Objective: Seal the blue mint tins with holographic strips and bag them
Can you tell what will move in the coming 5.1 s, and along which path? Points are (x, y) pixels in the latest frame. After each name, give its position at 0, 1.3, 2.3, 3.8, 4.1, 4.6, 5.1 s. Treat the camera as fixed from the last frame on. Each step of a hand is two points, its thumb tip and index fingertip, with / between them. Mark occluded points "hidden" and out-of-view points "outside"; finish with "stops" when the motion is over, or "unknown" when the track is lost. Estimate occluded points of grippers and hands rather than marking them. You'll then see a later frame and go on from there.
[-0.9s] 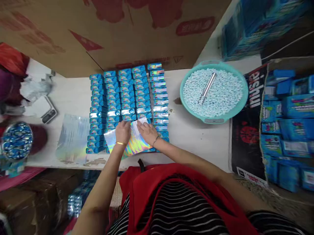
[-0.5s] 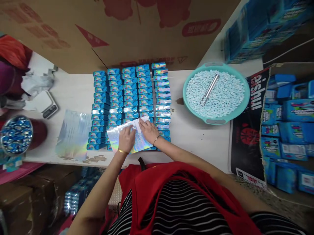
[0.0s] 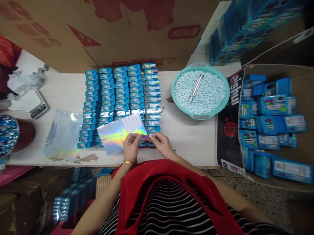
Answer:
holographic strip: (145, 137) (155, 123) stops
holographic strip: hidden hidden (131, 136) (155, 130) (156, 132) stops
left hand: (141, 135)/(138, 136) (137, 128)/(139, 121) (124, 140)/(122, 141) (137, 134)/(140, 127) (115, 125)/(116, 122) (119, 126)/(121, 124) (113, 140)/(111, 141)
right hand: (150, 137)/(150, 140) (163, 129)/(160, 118) (138, 125)/(135, 126) (161, 131)/(157, 122) (129, 129)/(122, 125) (128, 130)/(123, 125) (124, 129)/(123, 126)

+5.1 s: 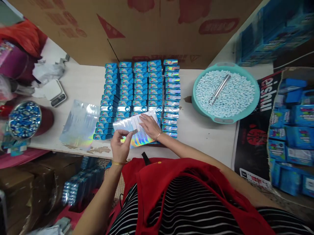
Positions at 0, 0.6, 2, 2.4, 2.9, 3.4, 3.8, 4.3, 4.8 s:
holographic strip: (132, 133) (175, 142) (172, 141) (171, 138) (184, 140) (188, 136) stops
bunch of blue mint tins: (172, 74) (172, 74) (172, 74) (167, 72) (180, 76) (182, 78) stops
bunch of blue mint tins: (170, 129) (170, 129) (168, 131) (166, 130) (178, 131) (183, 129) stops
bunch of blue mint tins: (172, 103) (172, 103) (172, 103) (172, 103) (172, 103) (169, 105) (170, 104) (176, 109) (183, 110)
left hand: (132, 133)/(128, 134) (169, 140)/(168, 143) (173, 144)/(175, 123) (169, 136)/(174, 122) (182, 139)/(187, 123) (165, 118)/(165, 107) (172, 116)/(172, 110) (172, 119)/(169, 103) (168, 114)/(170, 107)
right hand: (140, 124)/(138, 120) (182, 142)/(184, 149) (169, 96)/(174, 84) (160, 71)/(161, 61) (175, 72)/(177, 63) (165, 104)/(166, 92) (173, 102)/(170, 94) (179, 106)/(178, 99) (181, 108)/(177, 101)

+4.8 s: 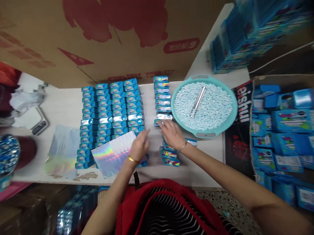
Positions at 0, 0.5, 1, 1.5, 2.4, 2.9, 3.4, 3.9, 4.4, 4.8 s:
holographic sticker sheet: (115, 153) (126, 155) (137, 147) (133, 147) (134, 149) (134, 149) (134, 149) (139, 142) (135, 141) (135, 139)
holographic strip: hidden hidden hidden (111, 131) (128, 81) (127, 83) stops
holographic strip: hidden hidden hidden hidden hidden hidden hidden hidden (107, 133) (116, 109)
bunch of blue mint tins: (166, 128) (163, 122) stops
left hand: (148, 138)/(149, 130) (113, 146)/(113, 147) (118, 138)/(122, 136) (102, 133)/(99, 135) (123, 81)/(123, 83) (125, 84)/(114, 78) (118, 113)/(120, 111) (117, 129)/(120, 128) (106, 133)/(103, 133) (112, 109)/(110, 111)
right hand: (160, 131)/(156, 123) (113, 144)/(112, 142) (123, 133)/(127, 135) (118, 130)/(118, 130) (134, 78)/(134, 82) (134, 84)/(133, 81) (129, 98)/(127, 98) (121, 126)/(124, 129) (120, 123)/(121, 124) (120, 108)/(122, 114)

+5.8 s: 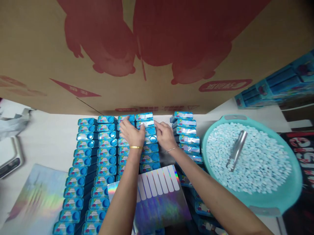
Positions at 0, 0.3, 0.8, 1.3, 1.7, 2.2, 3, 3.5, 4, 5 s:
holographic sticker sheet: (153, 199) (153, 199) (151, 199) (151, 200) (150, 202) (150, 202) (150, 202) (151, 203) (152, 208) (144, 210)
holographic strip: hidden hidden hidden hidden (126, 179) (150, 132) stops
left hand: (143, 124)/(130, 117) (137, 130)/(132, 123) (125, 186)/(126, 183) (124, 215)/(126, 214) (118, 180)/(113, 183) (143, 132)/(142, 136) (136, 138)/(133, 133) (117, 189)/(119, 185) (118, 205)/(122, 198) (145, 140)/(144, 143)
right hand: (158, 128)/(153, 122) (157, 134)/(153, 127) (132, 181)/(133, 178) (132, 179)/(134, 177) (136, 184)/(138, 183) (159, 130)/(159, 134) (162, 142)/(156, 134) (128, 187)/(129, 189) (128, 187)/(129, 190) (161, 137)/(161, 142)

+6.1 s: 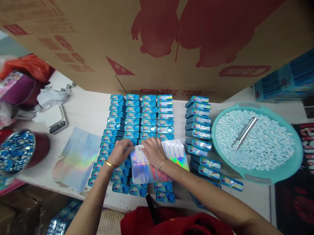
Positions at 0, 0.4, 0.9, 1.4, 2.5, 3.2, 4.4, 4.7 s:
holographic sticker sheet: (158, 162) (158, 163) (159, 162) (159, 162) (159, 162) (159, 165) outside outside
holographic strip: hidden hidden (133, 149) (166, 123) (166, 121) (165, 124) stops
left hand: (133, 147)/(131, 149) (131, 155)/(136, 153) (125, 150)/(120, 153) (162, 121)/(156, 124) (163, 121)/(156, 116) (134, 165)/(131, 164) unknown
right hand: (140, 148)/(141, 147) (142, 143)/(142, 147) (142, 154)/(141, 150) (176, 121)/(174, 127) (176, 122)/(174, 121) (169, 148)/(171, 146) outside (202, 234)/outside

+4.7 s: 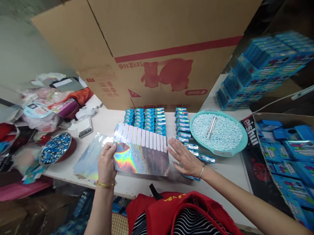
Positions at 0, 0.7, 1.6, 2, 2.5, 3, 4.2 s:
holographic sticker sheet: (141, 151) (147, 161) (145, 171) (138, 168) (143, 163) (144, 158) (144, 150)
left hand: (117, 145)/(115, 149) (115, 150)/(113, 155) (133, 150)/(135, 151) (126, 146)/(125, 148) (146, 142)/(146, 146) (152, 137)/(154, 137) (154, 125)/(151, 128)
right hand: (174, 159)/(165, 147) (167, 158)/(158, 147) (136, 154)/(143, 159) (151, 148)/(157, 149) (151, 140)/(155, 143) (153, 135)/(155, 138) (158, 125)/(159, 130)

